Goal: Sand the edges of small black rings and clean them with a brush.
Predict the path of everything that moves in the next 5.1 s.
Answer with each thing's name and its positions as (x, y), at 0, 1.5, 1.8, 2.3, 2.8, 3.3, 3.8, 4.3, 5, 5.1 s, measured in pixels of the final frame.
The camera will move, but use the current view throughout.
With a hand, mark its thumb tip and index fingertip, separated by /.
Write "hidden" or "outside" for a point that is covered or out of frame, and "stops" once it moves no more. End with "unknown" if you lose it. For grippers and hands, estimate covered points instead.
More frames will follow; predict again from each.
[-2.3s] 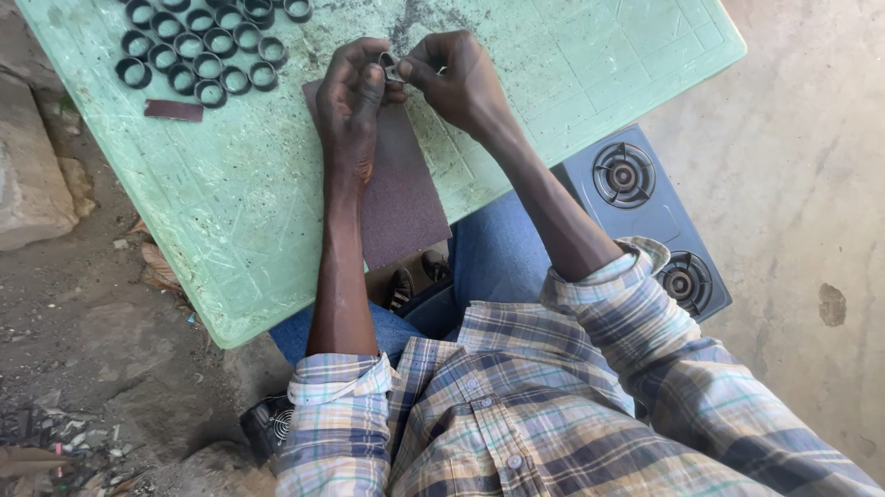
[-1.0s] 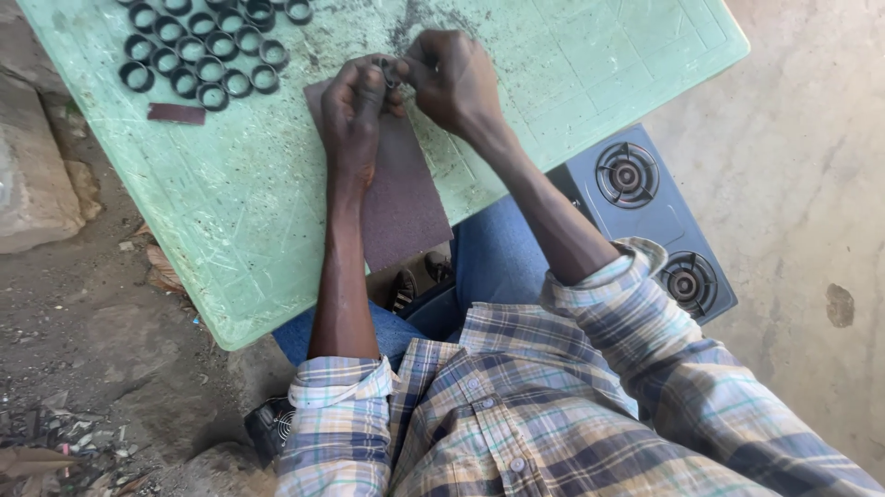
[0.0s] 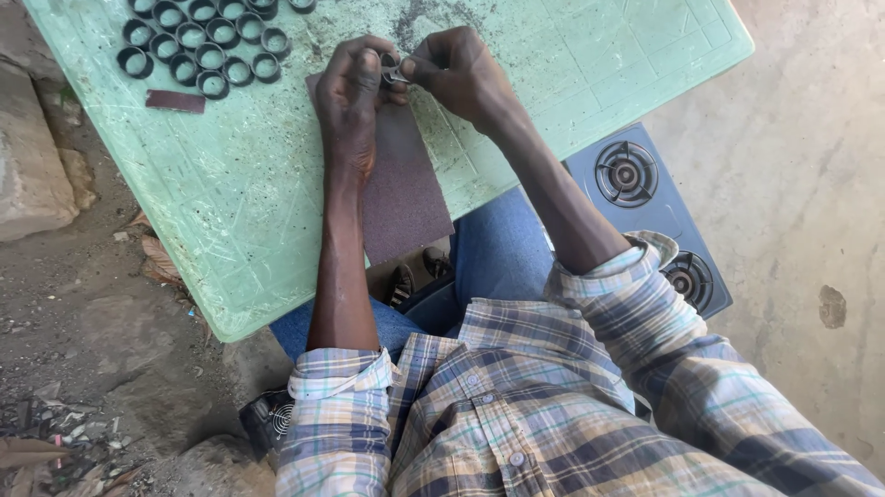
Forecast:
small black ring: (390, 64) (391, 65) (390, 62) (390, 64) (393, 59) (389, 71) (378, 59) (385, 64) (364, 60) (364, 55)
small metal blade: (396, 75) (391, 48) hidden hidden hidden (393, 49) (407, 40) (389, 51) (375, 76) (388, 42)
left hand: (374, 61)/(389, 47) (388, 73)/(391, 52) (389, 75)/(392, 54) (396, 80)/(389, 55) (388, 78)/(386, 46) (386, 81)/(373, 50) (384, 81)/(368, 45) (380, 82)/(370, 45) (367, 78)/(352, 42) (368, 77)/(354, 44)
right hand: (404, 65)/(420, 80) (410, 59)/(412, 53) (411, 64)/(416, 65) (414, 61)/(418, 51) (405, 57)/(410, 46) (408, 67)/(408, 56) (421, 68)/(422, 57) (403, 65)/(403, 56) (400, 83)/(397, 73) (402, 68)/(402, 59)

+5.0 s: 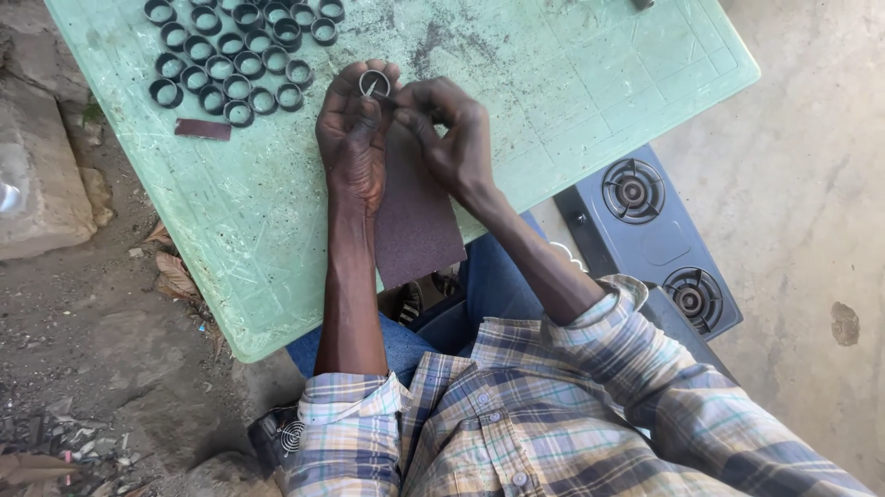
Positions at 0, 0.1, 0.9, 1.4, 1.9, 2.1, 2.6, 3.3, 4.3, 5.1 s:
small black ring: (373, 84) (373, 80) (393, 91) (396, 95) (393, 96) (395, 94) (400, 95) (390, 85) (387, 86) (395, 100)
small metal blade: (384, 99) (396, 67) (404, 81) (417, 75) (430, 70) (403, 106) (407, 85) (413, 52) (429, 50) (412, 81)
left hand: (377, 102)/(363, 67) (378, 101)/(364, 70) (393, 106)/(376, 73) (400, 107)/(390, 77) (396, 110)/(387, 73) (394, 111)/(390, 76) (402, 108)/(402, 86) (394, 107)/(384, 75) (394, 107)/(392, 86) (406, 115)/(391, 82)
right hand: (408, 105)/(405, 96) (410, 91)/(410, 83) (419, 78)/(415, 73) (415, 102)/(412, 98) (443, 83)/(437, 86) (418, 110)/(419, 111) (419, 112)/(417, 109) (430, 82)/(432, 79) (443, 79)/(447, 80) (431, 97)/(431, 86)

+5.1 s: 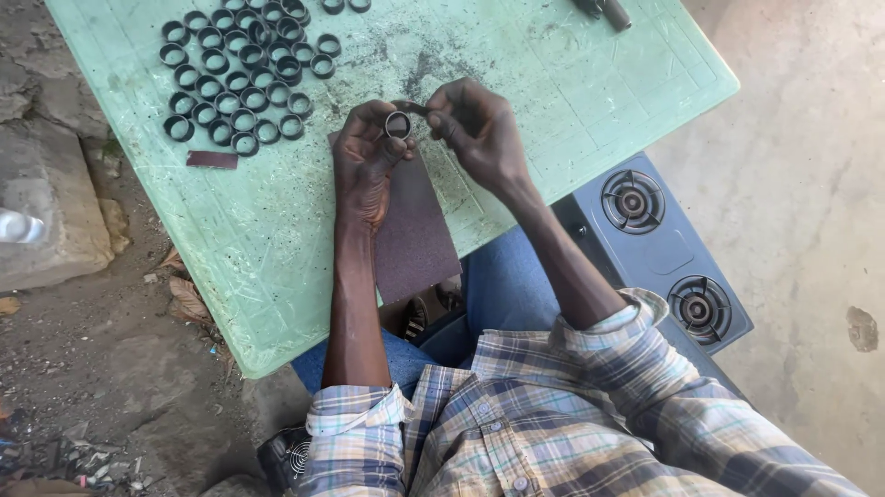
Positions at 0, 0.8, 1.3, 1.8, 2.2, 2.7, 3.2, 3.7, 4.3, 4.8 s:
small metal blade: (412, 108) (418, 120) (414, 130) (412, 135) (408, 121) (397, 138) (427, 100) (409, 124) (402, 116) hidden
left hand: (408, 139)/(393, 110) (414, 151)/(392, 116) (405, 143)/(392, 113) (412, 147)/(394, 118) (403, 138)/(384, 111) (398, 138)/(383, 113) (388, 134)/(384, 108) (393, 130)/(399, 111) (369, 124)/(404, 130) (360, 123)/(404, 141)
right hand: (431, 122)/(430, 112) (437, 127)/(429, 122) (441, 132)/(435, 133) (428, 144)/(432, 144) (425, 138)/(429, 132) (423, 139)/(424, 132) (442, 106)/(448, 104) (422, 121)/(426, 129) (412, 119)/(415, 117) (411, 118)/(411, 127)

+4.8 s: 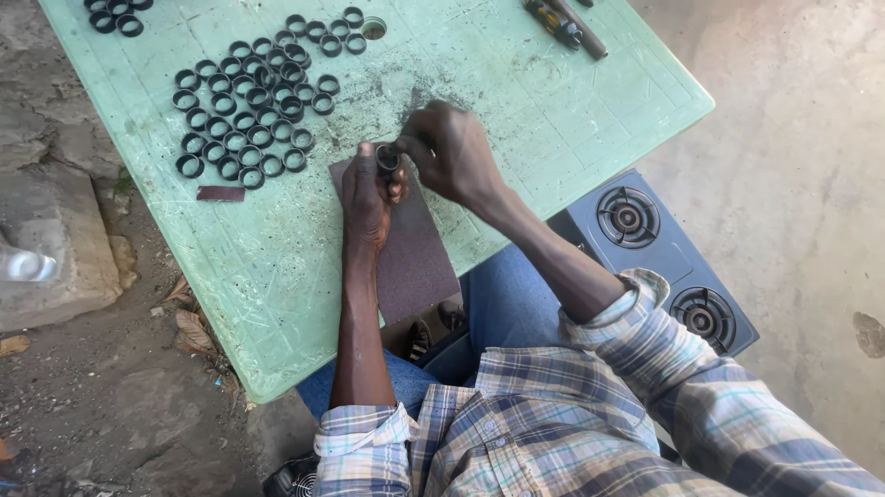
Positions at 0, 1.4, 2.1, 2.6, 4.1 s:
small black ring: (389, 156) (393, 148) (397, 149) (387, 147) (115, 55)
small metal blade: hidden (403, 146) (426, 98) (408, 137) (426, 121)
left hand: (358, 146)/(400, 161) (391, 155)/(393, 137) (394, 160)/(396, 141) (390, 160)/(386, 138) (125, 74)/(106, 63)
right hand: (405, 139)/(406, 147) (411, 143)/(417, 147) (432, 112)/(428, 109) (409, 145)/(414, 140) (431, 136)/(437, 142)

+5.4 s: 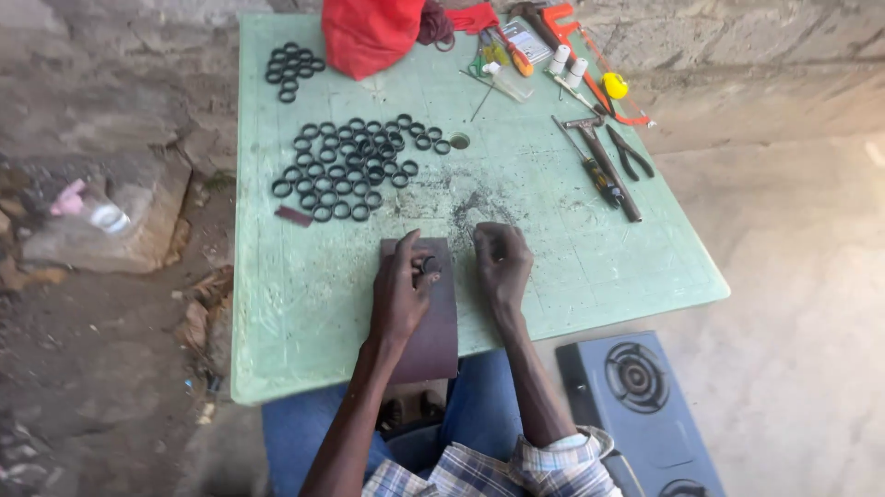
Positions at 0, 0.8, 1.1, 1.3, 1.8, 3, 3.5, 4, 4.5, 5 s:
small black ring: (430, 265) (436, 275) (437, 257) (444, 268) (437, 239) (447, 255) (454, 260) (452, 263) (445, 264) (438, 271)
left hand: (430, 274)/(414, 231) (446, 314)/(406, 257) (446, 310)/(410, 259) (447, 307)/(410, 254) (449, 307)/(412, 257) (454, 305)/(419, 254) (444, 310)/(418, 265) (453, 308)/(422, 258) (452, 313)/(413, 264) (447, 311)/(403, 266)
right hand: (479, 235)/(479, 231) (438, 286)/(436, 265) (438, 264)/(439, 248) (446, 266)/(448, 251) (442, 248)/(446, 236) (437, 264)/(454, 247) (442, 266)/(458, 248) (443, 266)/(450, 249) (435, 269)/(443, 252) (436, 277)/(437, 261)

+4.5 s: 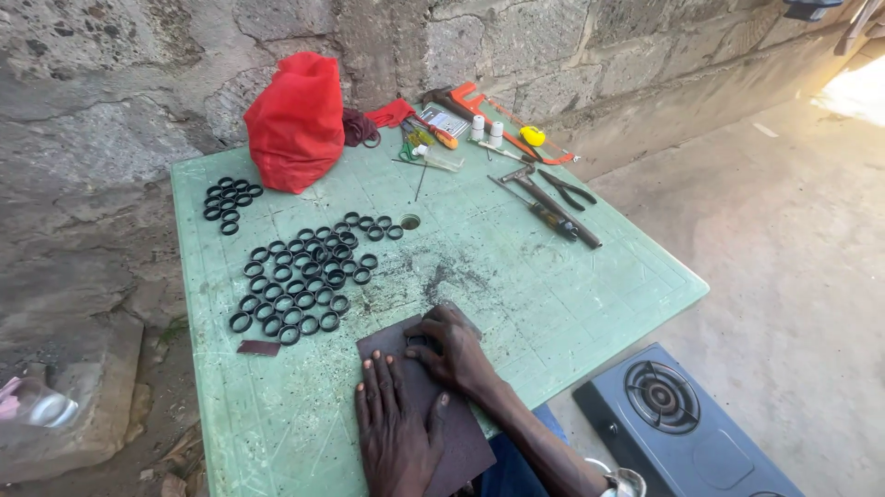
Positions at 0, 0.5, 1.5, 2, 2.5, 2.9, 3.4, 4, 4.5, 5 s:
small black ring: (419, 344) (415, 354) (434, 360) (411, 317) (425, 336) (431, 341) (435, 344) (421, 306) (413, 322) (413, 326)
left hand: (443, 394)/(385, 355) (438, 393)/(375, 361) (426, 381)/(382, 350) (428, 383)/(383, 354) (428, 381)/(381, 350) (429, 379)/(383, 348) (430, 373)/(387, 344) (435, 372)/(394, 341) (431, 379)/(389, 348) (436, 381)/(393, 348)
right hand: (410, 353)/(413, 332) (414, 361)/(410, 343) (432, 357)/(421, 338) (418, 330)/(415, 316) (433, 339)/(424, 321) (437, 354)/(426, 328) (437, 345)/(433, 332) (424, 321)/(425, 311) (414, 326)/(416, 312) (411, 327)/(413, 310)

